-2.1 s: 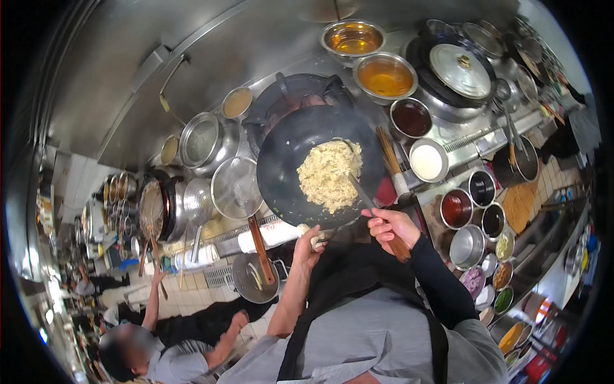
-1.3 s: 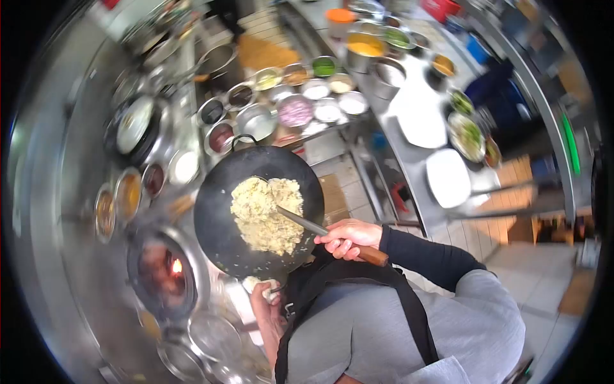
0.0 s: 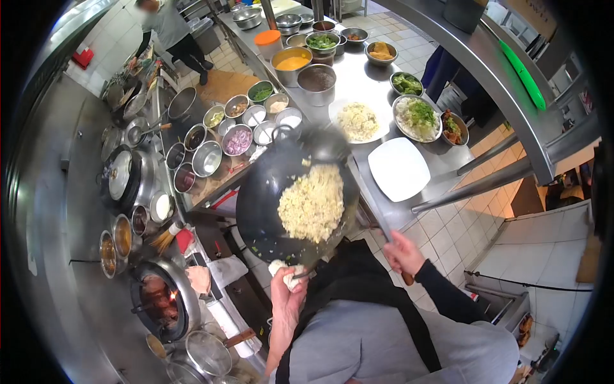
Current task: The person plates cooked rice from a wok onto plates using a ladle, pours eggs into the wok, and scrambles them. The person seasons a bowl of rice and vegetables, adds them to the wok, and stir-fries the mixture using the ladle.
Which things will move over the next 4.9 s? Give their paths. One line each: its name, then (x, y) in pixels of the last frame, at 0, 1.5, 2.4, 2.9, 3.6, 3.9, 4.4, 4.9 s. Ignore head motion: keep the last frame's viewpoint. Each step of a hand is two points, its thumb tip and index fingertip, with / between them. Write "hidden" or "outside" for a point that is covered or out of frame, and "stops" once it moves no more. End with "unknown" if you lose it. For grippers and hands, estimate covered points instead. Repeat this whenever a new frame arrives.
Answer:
black wok: (297, 200) (319, 208) (322, 195) (349, 133) (365, 101) (367, 96) (359, 70) (319, 55)
steel ladle with wooden handle: (367, 199) (367, 240) (390, 220) (415, 148) (398, 171) (408, 168) (403, 195) (349, 101)
small white cloth: (284, 273) (287, 273) (281, 264) (306, 195) (299, 117) (301, 104) (303, 94) (263, 78)
left hand: (291, 267)/(299, 267) (297, 275)/(298, 268) (288, 262)/(296, 263) (314, 196)/(316, 193) (307, 125)/(311, 125) (307, 112)/(310, 113) (310, 102)/(311, 100) (268, 82)/(270, 84)
right hand: (386, 248)/(379, 235) (389, 269)/(376, 265) (393, 267)/(397, 249) (417, 189)/(425, 172) (406, 228)/(413, 207) (397, 222)/(410, 205) (394, 248)/(407, 229) (352, 145)/(359, 122)

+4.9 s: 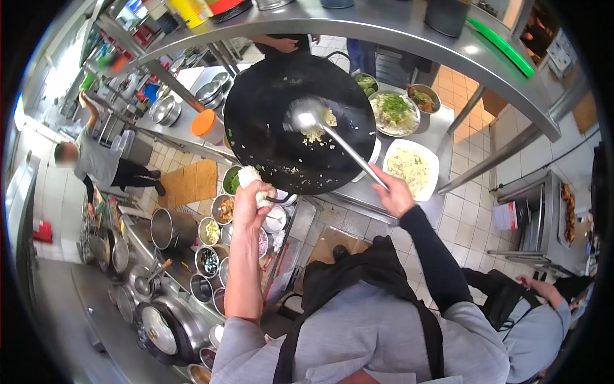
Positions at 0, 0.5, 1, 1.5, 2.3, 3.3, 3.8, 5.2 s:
black wok: (299, 124) (281, 132) (281, 138) (241, 206) outside outside stops
steel ladle with wooden handle: (347, 149) (348, 151) (366, 152) (353, 171) outside outside outside outside
small white cloth: (255, 183) (251, 193) (261, 194) (262, 297) outside outside (297, 370) (299, 369)
left hand: (264, 185)/(266, 185) (264, 193)/(263, 192) (274, 192)/(275, 194) (272, 289)/(266, 287) outside outside (297, 363)/(299, 374) (296, 365)/(302, 375)
right hand: (376, 187)/(371, 164) (383, 187)/(377, 167) (404, 187)/(398, 168) (390, 213)/(387, 209) outside/(239, 383) outside outside/(221, 382) outside

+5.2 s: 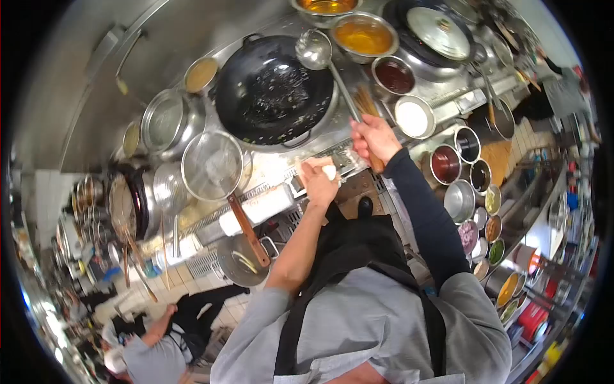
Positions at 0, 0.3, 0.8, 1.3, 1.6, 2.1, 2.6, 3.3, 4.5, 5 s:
steel ladle with wooden handle: (342, 93) (458, 127) (514, 304) (505, 315) (507, 322) (511, 326) (505, 316) (503, 314) (522, 326) (514, 320)
left hand: (336, 175)/(314, 166) (343, 177)/(332, 165) (418, 199)/(412, 181) (505, 281)/(504, 275) stops
right hand: (354, 123)/(349, 124) (450, 193)/(438, 180) (500, 314)/(496, 312) (498, 323)/(494, 325) (502, 332)/(498, 330) (503, 338)/(499, 337) (500, 328)/(496, 326) (496, 327)/(495, 320) (513, 347)/(515, 336) (508, 337)/(508, 328)

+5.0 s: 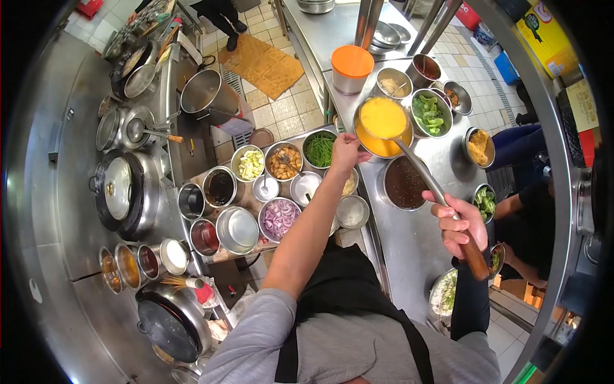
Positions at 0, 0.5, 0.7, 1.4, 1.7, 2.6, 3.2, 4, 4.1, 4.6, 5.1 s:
steel ladle with wooden handle: (420, 171) (428, 170) (415, 179) (176, 239) (133, 341) (166, 341) (175, 352) (169, 346) (167, 339) (170, 341) (168, 346)
mesh strainer with wooden handle: hidden hidden (216, 372) (216, 372) (216, 372) outside (210, 377) (218, 373) stops
left hand: (359, 139)/(356, 137) (330, 143)/(345, 156) (315, 178)/(330, 194) (244, 278)/(256, 282) (213, 332)/(222, 331) outside outside/(245, 383) outside outside (204, 376)/(201, 373) (206, 362)/(205, 360)
right hand: (450, 194)/(427, 194) (461, 200)/(434, 197) (445, 196)/(422, 198) (223, 278)/(215, 270) (141, 348)/(147, 350) (184, 343)/(184, 340) (183, 351)/(185, 350) (169, 341)/(171, 340) (179, 342)/(174, 334) (181, 347)/(178, 338) (169, 344)/(170, 338)

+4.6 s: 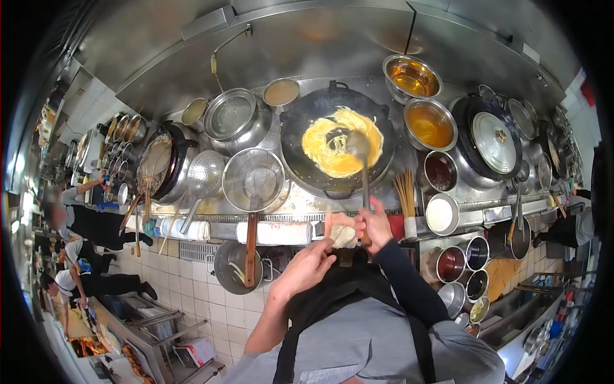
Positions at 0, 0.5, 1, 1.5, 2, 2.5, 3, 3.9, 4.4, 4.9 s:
steel ladle with wooden handle: (365, 180) (362, 175) (358, 158) (374, 141) (380, 200) (353, 171) (352, 184) (368, 172) (348, 166) (346, 186)
small white cloth: (343, 236) (343, 236) (343, 236) (343, 236) (343, 236) (350, 231) (339, 234) (299, 241) (317, 223) (332, 196)
left hand: (333, 259)/(331, 246) (351, 262)/(347, 252) (362, 267)/(356, 257) (365, 269)/(357, 259) (356, 270)/(350, 261) (352, 239)/(340, 220) (343, 244)/(334, 232) (308, 239)/(309, 236) (313, 208)/(323, 211) (333, 183)/(338, 190)
right hand: (361, 205)/(366, 195) (374, 192)/(370, 185) (374, 172)/(366, 170) (373, 172)/(379, 156) (415, 236)/(409, 216) (374, 204)/(370, 184) (373, 220)/(372, 200) (385, 208)/(387, 186) (360, 204)/(363, 184) (364, 222)/(364, 202)

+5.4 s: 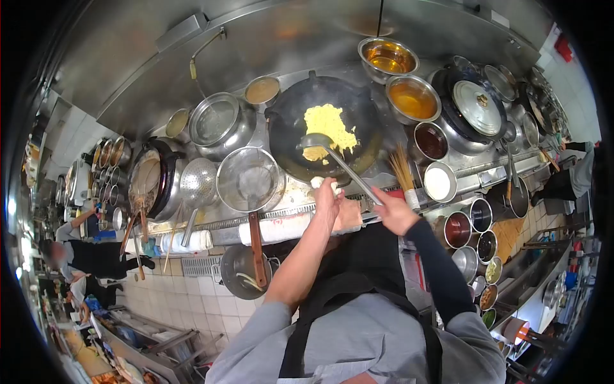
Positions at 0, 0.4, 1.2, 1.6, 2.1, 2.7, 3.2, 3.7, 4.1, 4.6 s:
black wok: (321, 132) (327, 147) (329, 127) stops
steel ladle with wooden handle: (347, 170) (360, 166) (348, 157) (345, 147) (343, 158) stops
small white cloth: (325, 185) (321, 188) (339, 209) (342, 231) (353, 207) hidden hidden hidden hidden (424, 305)
steel bowl of rice and chopped vegetables: hidden hidden hidden hidden hidden hidden outside outside outside (466, 327)
left hand: (333, 178)/(333, 178) (329, 179)/(330, 180) (341, 200)/(343, 208) (352, 236)/(345, 231) (353, 215)/(339, 198) (370, 209)/(369, 207) (407, 358)/(412, 355) outside outside (444, 322)/(446, 320)
right hand: (378, 207)/(374, 186) (391, 190)/(386, 176) (364, 193)/(367, 177) (363, 179)/(363, 164) (373, 190)/(371, 171) (403, 260)/(408, 247) (388, 356)/(392, 356) (328, 374)/(324, 374) (352, 368)/(354, 370) (452, 335)/(454, 334)

